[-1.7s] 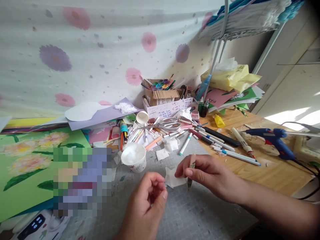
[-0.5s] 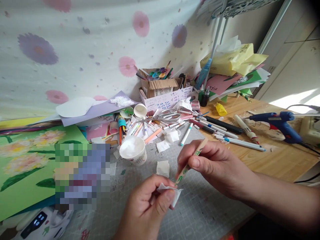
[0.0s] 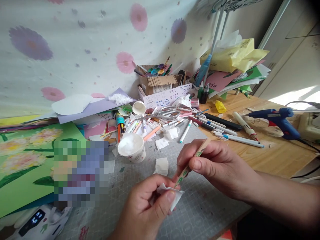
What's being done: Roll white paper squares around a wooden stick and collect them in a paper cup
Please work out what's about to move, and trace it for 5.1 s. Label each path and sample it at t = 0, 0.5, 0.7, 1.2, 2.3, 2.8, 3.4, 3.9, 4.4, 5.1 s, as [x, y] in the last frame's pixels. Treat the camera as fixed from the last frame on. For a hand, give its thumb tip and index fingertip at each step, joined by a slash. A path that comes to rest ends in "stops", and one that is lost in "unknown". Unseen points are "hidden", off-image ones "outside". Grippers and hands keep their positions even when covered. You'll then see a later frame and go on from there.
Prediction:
wooden stick with green print: [193, 162] [194, 164] [195, 165] [195, 168] [193, 172] [194, 167] [194, 171] [193, 171] [192, 172] [191, 168]
white paper square: [171, 195] [172, 196] [173, 197] [172, 193] [171, 188] [173, 185] [171, 185] [169, 185] [168, 182] [168, 182]
left hand: [176, 188]/[177, 193] [174, 189]/[176, 197] [175, 190]/[176, 200] [177, 189]/[171, 190] [170, 185]/[171, 193] [172, 189]/[174, 192] [170, 189]/[173, 190] [173, 189]/[174, 193] [172, 184]/[171, 191] [172, 187]/[172, 195]
right hand: [191, 163]/[182, 168] [190, 166]/[183, 174] [189, 167]/[185, 176] [189, 175]/[192, 186] [185, 182]/[184, 190] [189, 175]/[194, 188] [187, 179]/[183, 188] [186, 180]/[187, 191] [185, 180]/[188, 191] [183, 174]/[181, 182]

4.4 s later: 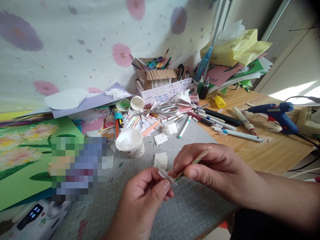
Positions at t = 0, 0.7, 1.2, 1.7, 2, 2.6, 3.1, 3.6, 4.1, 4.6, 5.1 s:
wooden stick with green print: [191, 165] [190, 161] [192, 155] [203, 131] [202, 136] [190, 146] [182, 159] [188, 155] [187, 157] stops
white paper square: hidden hidden hidden [181, 145] [179, 151] [171, 163] [161, 174] [164, 175] [165, 177] stops
left hand: [170, 178]/[169, 185] [171, 180]/[170, 189] [167, 181]/[167, 192] unknown
right hand: [184, 173]/[187, 184] [182, 167]/[179, 175] [183, 158]/[181, 168] [201, 126]/[198, 134] [199, 134]/[193, 143] [188, 143]/[185, 152] [174, 164]/[167, 172] [186, 153]/[182, 161] [184, 158]/[178, 166] stops

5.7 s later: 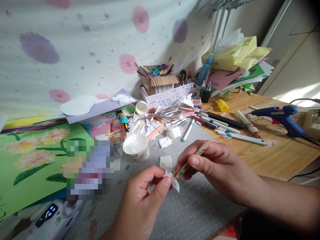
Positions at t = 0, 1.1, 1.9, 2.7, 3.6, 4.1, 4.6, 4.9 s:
wooden stick with green print: [193, 159] [192, 159] [192, 160] [193, 162] [188, 163] [199, 140] [161, 114] [135, 123]
white paper square: [173, 181] [173, 182] [173, 182] [173, 182] [171, 181] [165, 170] [113, 137] [118, 136]
thin white paper square: hidden hidden hidden hidden hidden [176, 160] [142, 130] [140, 172]
left hand: [168, 176]/[170, 188] [169, 177]/[171, 189] [169, 176]/[171, 190] [169, 178]/[172, 190] [170, 179]/[170, 189] [164, 172]/[164, 183] [111, 144]/[111, 148] [118, 142]/[121, 146]
right hand: [190, 160]/[186, 167] [190, 161]/[186, 166] [189, 160]/[186, 167] [188, 162]/[185, 171] [184, 162]/[184, 172] [194, 134]/[194, 142] [155, 110]/[157, 117] [130, 130]/[131, 134]

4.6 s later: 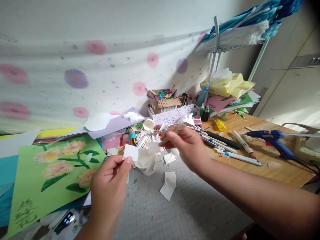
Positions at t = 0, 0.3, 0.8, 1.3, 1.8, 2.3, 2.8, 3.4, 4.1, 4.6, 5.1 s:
wooden stick with green print: [170, 137] [148, 141] [148, 147] [150, 147] [151, 146] [154, 143] [156, 143] [162, 130] [162, 131] [161, 131] [167, 143]
white paper square: [131, 153] [134, 152] [136, 156] [141, 158] [141, 158] [141, 158] hidden hidden hidden hidden hidden
thin white paper square: [154, 148] [150, 185] [150, 185] [150, 185] [150, 185] [150, 185] [150, 185] [150, 185] [154, 185] [142, 159] hidden
left hand: [130, 158]/[129, 161] [134, 156]/[135, 160] [140, 161]/[141, 165] [141, 160]/[143, 164] [141, 159]/[143, 162] [139, 159]/[141, 161] [135, 158]/[137, 160] [146, 195]/[150, 196] [144, 186]/[147, 193] [134, 163]/[139, 159] [167, 189]/[175, 181]
right hand: [166, 133]/[167, 139] [144, 147]/[145, 150] [143, 148]/[145, 154] [145, 144]/[148, 150] [148, 143]/[149, 147] [149, 142]/[151, 147] [150, 143]/[153, 147] [163, 128]/[162, 135] [161, 130]/[160, 136] [160, 132]/[159, 137] [165, 141]/[168, 145]

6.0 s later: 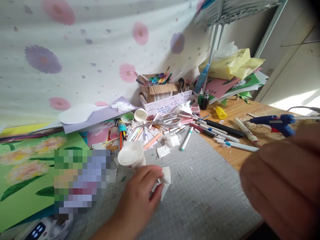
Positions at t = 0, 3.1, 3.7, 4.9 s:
wooden stick with green print: hidden hidden [179, 175] [187, 182]
white paper square: [166, 175] [163, 183] [164, 186] [167, 189]
left hand: [158, 184]/[165, 179] [155, 179]/[158, 183] [156, 179]/[160, 184] [161, 184]/[164, 196]

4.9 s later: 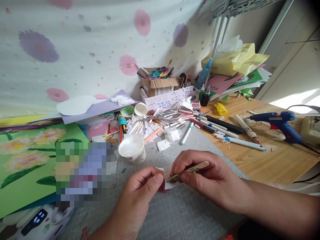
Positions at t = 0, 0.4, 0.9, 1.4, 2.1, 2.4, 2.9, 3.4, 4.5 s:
wooden stick with green print: [189, 171] [186, 168] [185, 166] [197, 142] [195, 150] [188, 168] [193, 170] [192, 173] [195, 177]
white paper square: [168, 178] [169, 179] [168, 179] [172, 161] [170, 172] [163, 192] [166, 198] [166, 199] [166, 203]
thin white paper square: hidden hidden hidden [145, 158] [135, 144] hidden hidden hidden hidden
left hand: [162, 174]/[165, 185] [165, 179]/[167, 189] [168, 179]/[167, 193] [131, 162]/[134, 170] [133, 166]/[137, 153] [164, 187]/[163, 187] [164, 189]/[164, 194] stops
right hand: [182, 174]/[178, 179] [180, 168]/[177, 175] [179, 167]/[176, 174] [191, 139]/[190, 144] [191, 148]/[189, 155] [182, 171]/[178, 178] [189, 174]/[183, 180] [186, 179]/[181, 183] [187, 184]/[184, 191]

